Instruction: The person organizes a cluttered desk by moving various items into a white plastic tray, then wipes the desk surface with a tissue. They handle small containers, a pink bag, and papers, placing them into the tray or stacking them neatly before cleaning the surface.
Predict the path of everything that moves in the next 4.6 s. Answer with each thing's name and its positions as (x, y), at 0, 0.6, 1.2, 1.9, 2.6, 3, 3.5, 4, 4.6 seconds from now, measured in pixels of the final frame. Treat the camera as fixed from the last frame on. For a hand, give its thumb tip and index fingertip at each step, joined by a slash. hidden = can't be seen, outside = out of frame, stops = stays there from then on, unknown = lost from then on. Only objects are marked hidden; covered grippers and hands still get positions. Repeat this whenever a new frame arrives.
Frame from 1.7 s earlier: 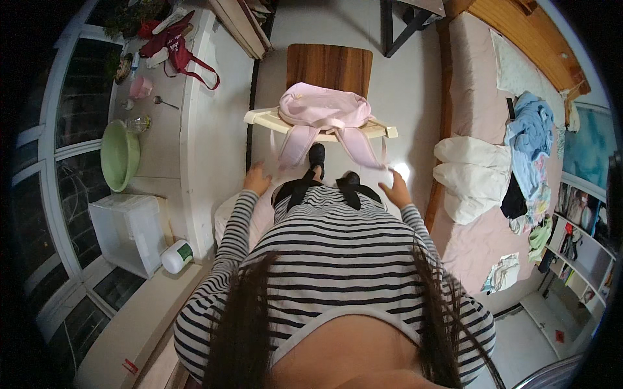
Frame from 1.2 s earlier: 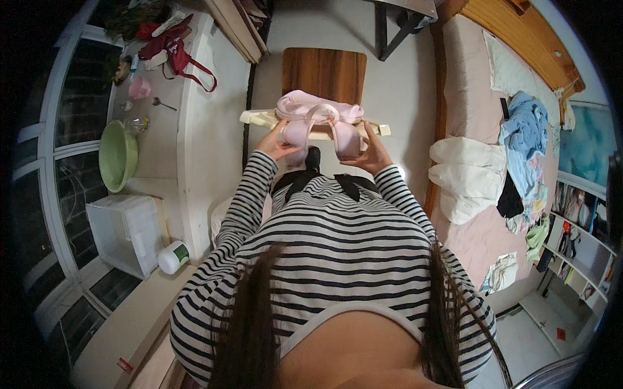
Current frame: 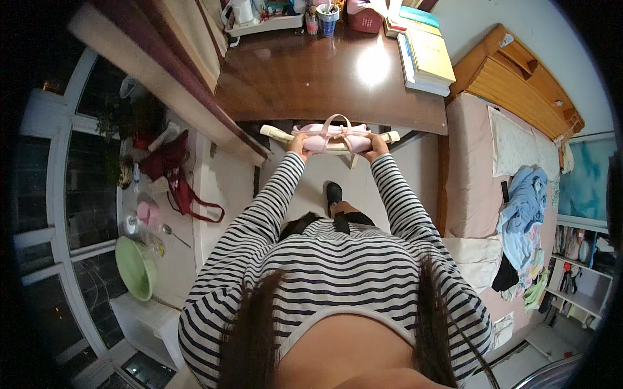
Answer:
dark hair scrunchie: hidden hidden hidden hidden (497, 110) (493, 110) (519, 94) (503, 85) (404, 43)
left hand: (308, 135)/(308, 132) (309, 126)/(313, 134) (391, 179)/(388, 186) (449, 216)/(446, 219) (486, 117)/(485, 116) (488, 114)/(486, 114) (513, 96)/(511, 94) (485, 83)/(479, 77) (370, 37)/(369, 35)
right hand: (365, 135)/(363, 133) (375, 124)/(376, 135) (392, 241)/(385, 239) (451, 248)/(446, 246) (493, 131)/(489, 132) (486, 131)/(483, 132) (513, 102)/(507, 98) (489, 84)/(485, 83) (410, 60)/(413, 63)

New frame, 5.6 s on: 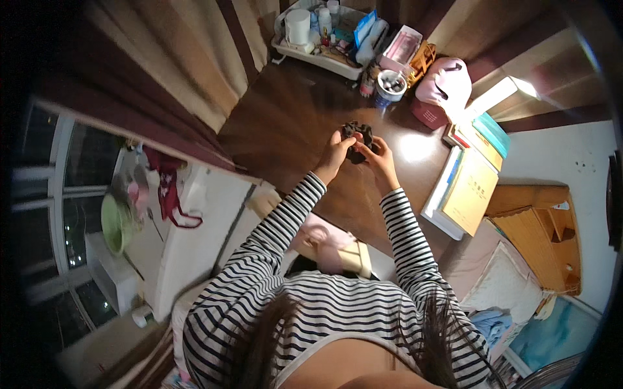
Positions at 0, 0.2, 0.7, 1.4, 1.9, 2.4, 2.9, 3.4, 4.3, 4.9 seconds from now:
dark hair scrunchie: (357, 140) (331, 107) (291, 79) (298, 84) (315, 69) hidden hidden hidden hidden hidden
left hand: (351, 137)/(354, 132) (328, 104)/(333, 106) (292, 82)/(299, 81) (270, 78)/(268, 80) (312, 68)/(316, 71) (333, 52)/(329, 51) (362, 168)/(364, 161) (422, 285)/(428, 278) (469, 258)/(471, 251) (489, 219)/(485, 210)
right hand: (362, 142)/(364, 136) (343, 109)/(340, 107) (340, 87)/(331, 81) (352, 97)/(345, 92) (341, 90)/(342, 87) (350, 114)/(347, 112) (367, 161)/(362, 157) (429, 283)/(424, 278) (474, 258)/(469, 251) (488, 209)/(480, 208)

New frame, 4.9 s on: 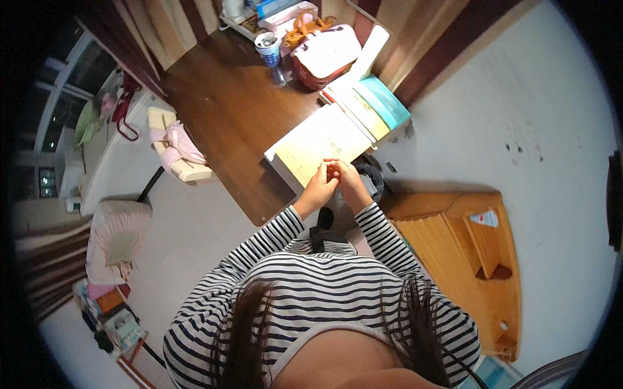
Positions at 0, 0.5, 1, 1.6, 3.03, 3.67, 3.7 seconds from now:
left hand: (336, 177)/(334, 166) (334, 125)/(331, 114) (328, 116)/(326, 112) (353, 25)/(355, 5) (248, 247)/(233, 227) (171, 228)/(166, 207) (173, 228)/(168, 208)
right hand: (333, 162)/(324, 160) (350, 107)/(358, 102) (354, 77)/(373, 74) (380, 39)/(406, 34) (249, 226)/(251, 208) (201, 234)/(209, 222) (200, 233)/(207, 222)

